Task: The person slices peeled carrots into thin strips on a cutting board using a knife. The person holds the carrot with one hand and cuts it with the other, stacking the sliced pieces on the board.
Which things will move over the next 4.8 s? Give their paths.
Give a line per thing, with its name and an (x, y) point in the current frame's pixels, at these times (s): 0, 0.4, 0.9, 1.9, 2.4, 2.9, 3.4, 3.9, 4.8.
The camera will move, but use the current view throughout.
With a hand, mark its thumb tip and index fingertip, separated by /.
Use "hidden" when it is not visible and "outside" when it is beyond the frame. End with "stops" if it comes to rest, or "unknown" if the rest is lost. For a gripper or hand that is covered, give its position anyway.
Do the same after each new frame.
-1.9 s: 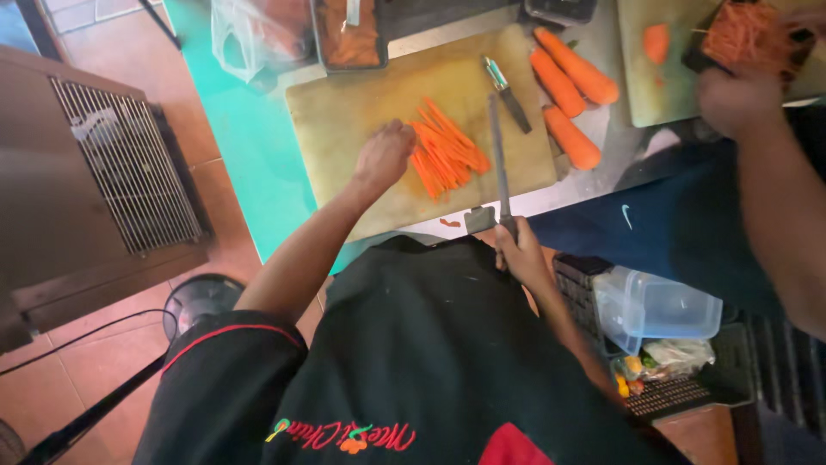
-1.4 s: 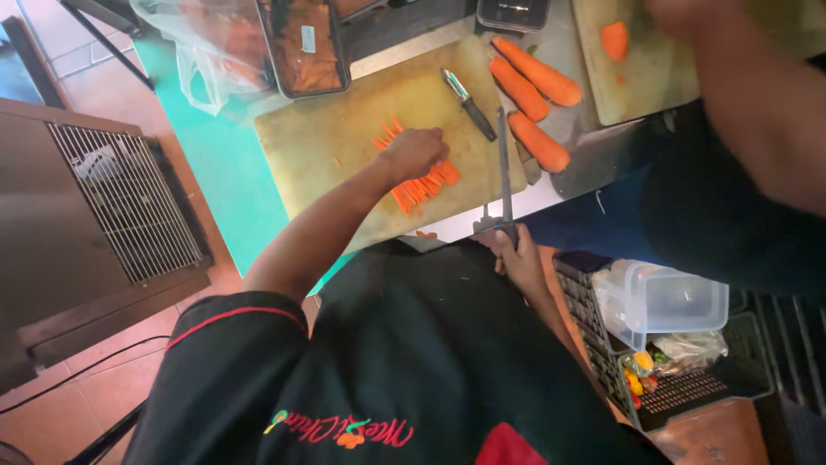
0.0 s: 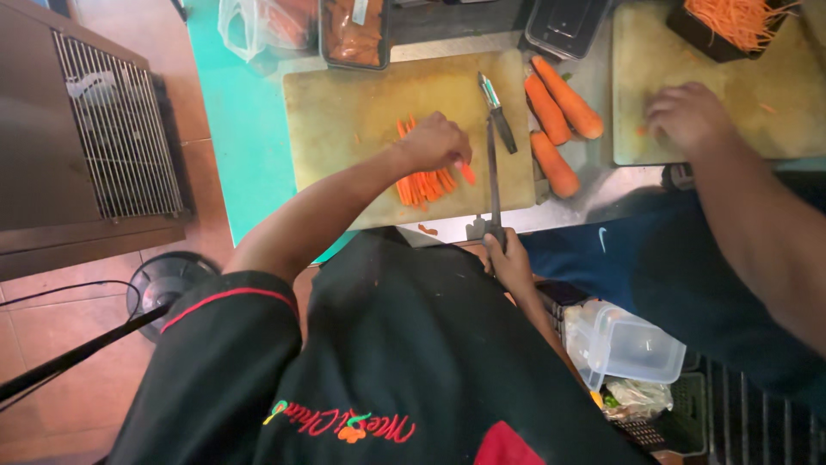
long kitchen knife with dark handle: (494, 198) (438, 194) (431, 196) (417, 195) (421, 202) (428, 197) (414, 193) (415, 197) (419, 218)
bunch of thin carrot strips: (422, 168) (416, 160) (410, 145) (423, 135) stops
flat carrot slice: hidden hidden (380, 170) (399, 174) (401, 177) (394, 176) (399, 172) (399, 173) (401, 187)
left hand: (459, 163)/(461, 165) (378, 167)/(381, 171) (377, 183)/(379, 170) (393, 171)/(395, 165) (402, 154)/(386, 153) (386, 179)/(386, 162) (391, 177)/(391, 160) (391, 178)/(390, 162) (390, 159)/(381, 161)
right hand: (486, 236)/(490, 239) (451, 242)/(460, 238) (437, 236)/(452, 230) (428, 235)/(441, 218) (428, 236)/(439, 214) (434, 232)/(451, 228) (424, 236)/(445, 215) (425, 238)/(444, 219) (428, 251)/(451, 234)

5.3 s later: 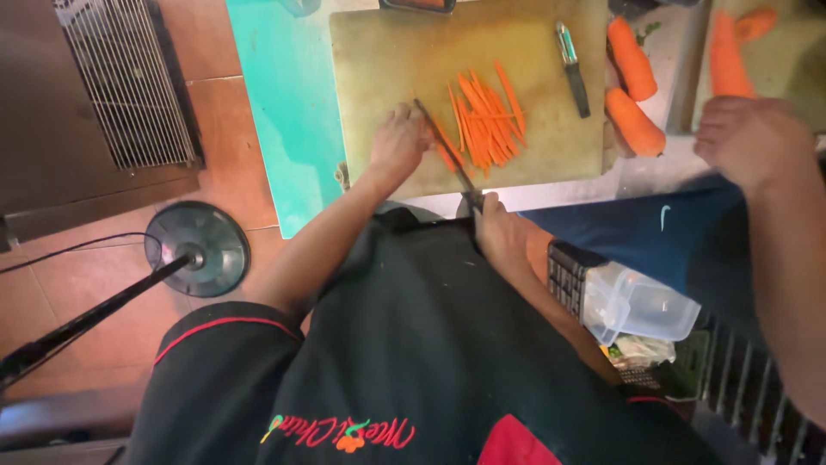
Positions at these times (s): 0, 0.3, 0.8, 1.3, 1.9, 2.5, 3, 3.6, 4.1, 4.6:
long kitchen knife with dark handle: (458, 172) (466, 166) (472, 168) (456, 166) (457, 170) (459, 172) (456, 171) (456, 174) (450, 174) (475, 167)
bunch of thin carrot strips: (487, 121) (487, 121) (487, 121) (487, 121) (487, 121) (487, 121) (487, 121) (487, 121) (487, 121) (470, 129)
left hand: (430, 144)/(419, 128) (432, 146)/(426, 119) (440, 152)/(444, 130) (435, 137)/(436, 129) (439, 136)/(437, 129) (437, 129)/(435, 121) (435, 130)/(432, 119) (435, 113)/(427, 116) (437, 108)/(424, 102) (426, 145)/(425, 117)
right hand: (475, 210)/(489, 207) (466, 212)/(475, 197) (481, 208)/(496, 206) (461, 216)/(475, 198) (457, 215)/(475, 209) (463, 217)/(480, 202) (460, 218)/(476, 209) (461, 220)/(473, 197) (460, 216)/(476, 209) (476, 211)/(477, 217)

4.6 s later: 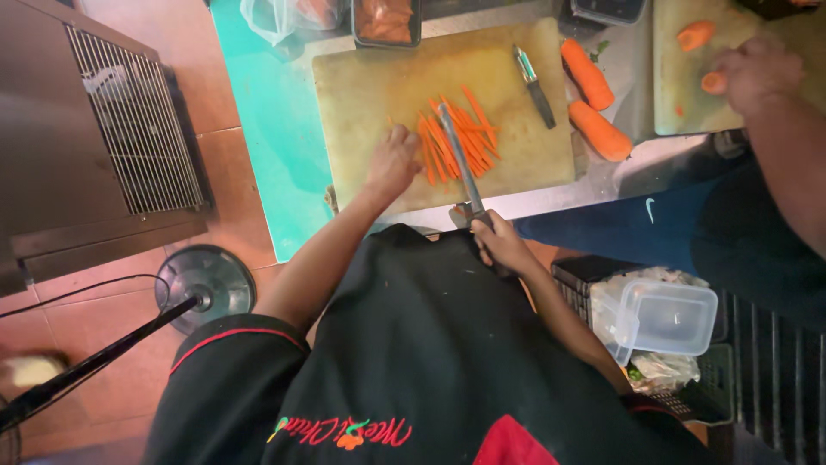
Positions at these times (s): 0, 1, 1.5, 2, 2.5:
long kitchen knife with dark handle: (469, 182) (528, 176) (506, 178) (481, 176) (485, 184)
bunch of thin carrot strips: (457, 141) (443, 142) (441, 141) (435, 143) (438, 148)
left hand: (421, 167)/(418, 142) (411, 186)/(466, 142) (455, 172)/(457, 128) (463, 175)/(455, 126) (482, 172)/(473, 121)
right hand: (474, 223)/(476, 229) (519, 219)/(521, 214) (503, 220)/(517, 213) (483, 217)/(498, 208) (485, 215)/(502, 201)

